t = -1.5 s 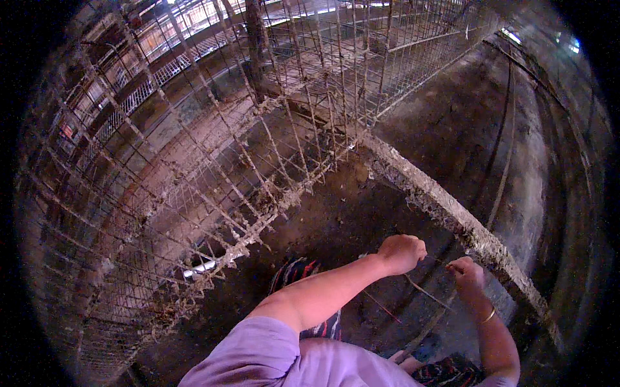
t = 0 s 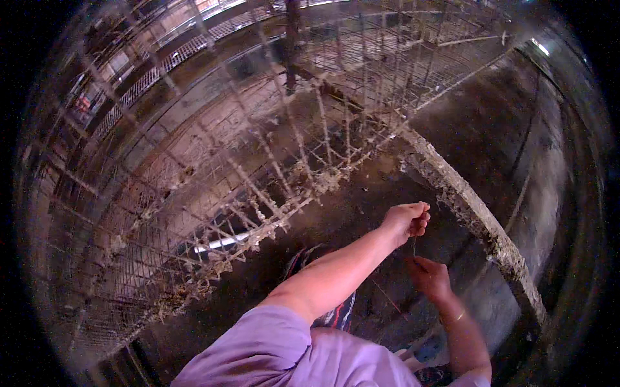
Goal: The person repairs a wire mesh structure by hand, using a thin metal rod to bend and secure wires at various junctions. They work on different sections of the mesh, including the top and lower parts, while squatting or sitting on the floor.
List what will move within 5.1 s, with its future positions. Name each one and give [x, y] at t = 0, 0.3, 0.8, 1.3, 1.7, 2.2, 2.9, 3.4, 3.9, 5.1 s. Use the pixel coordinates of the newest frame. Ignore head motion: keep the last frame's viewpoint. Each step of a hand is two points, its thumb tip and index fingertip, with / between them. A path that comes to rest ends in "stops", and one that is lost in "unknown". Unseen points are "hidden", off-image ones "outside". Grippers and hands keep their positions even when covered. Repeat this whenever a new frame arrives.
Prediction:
short thin piece of wire: [415, 246] [420, 244] [427, 241] [435, 238] [431, 236] [409, 217] [370, 186] hidden hidden hidden
left hand: [421, 204]/[426, 209] [430, 220]/[431, 227] [411, 251]/[415, 251] [440, 220]/[440, 229] [432, 217]/[435, 225] [438, 219]/[438, 234] [358, 165]/[365, 169] [335, 147]/[329, 139] [334, 141]/[338, 133] [331, 130]/[338, 126]
right hand: [411, 266]/[412, 262] [418, 265]/[418, 258] [429, 254]/[429, 250] [439, 244]/[436, 245] [429, 244]/[427, 241] [436, 249]/[431, 247] [380, 192]/[381, 190] [345, 143]/[337, 142] [346, 140]/[337, 139] [342, 150]/[344, 120]

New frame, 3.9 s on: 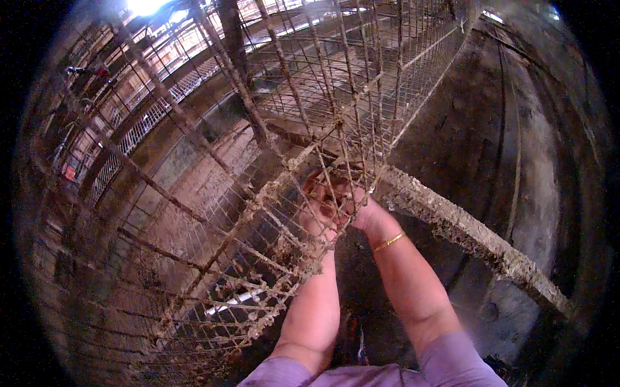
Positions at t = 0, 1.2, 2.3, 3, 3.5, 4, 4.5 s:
hooked metal rod: hidden hidden hidden hidden [410, 266] [369, 235] [368, 229]
right hand: [329, 187]/[319, 188] [326, 202]/[322, 170] [349, 216]/[342, 187] [440, 294]/[442, 291] [419, 276]/[421, 270] [377, 243]/[375, 242] [373, 235]/[368, 237]

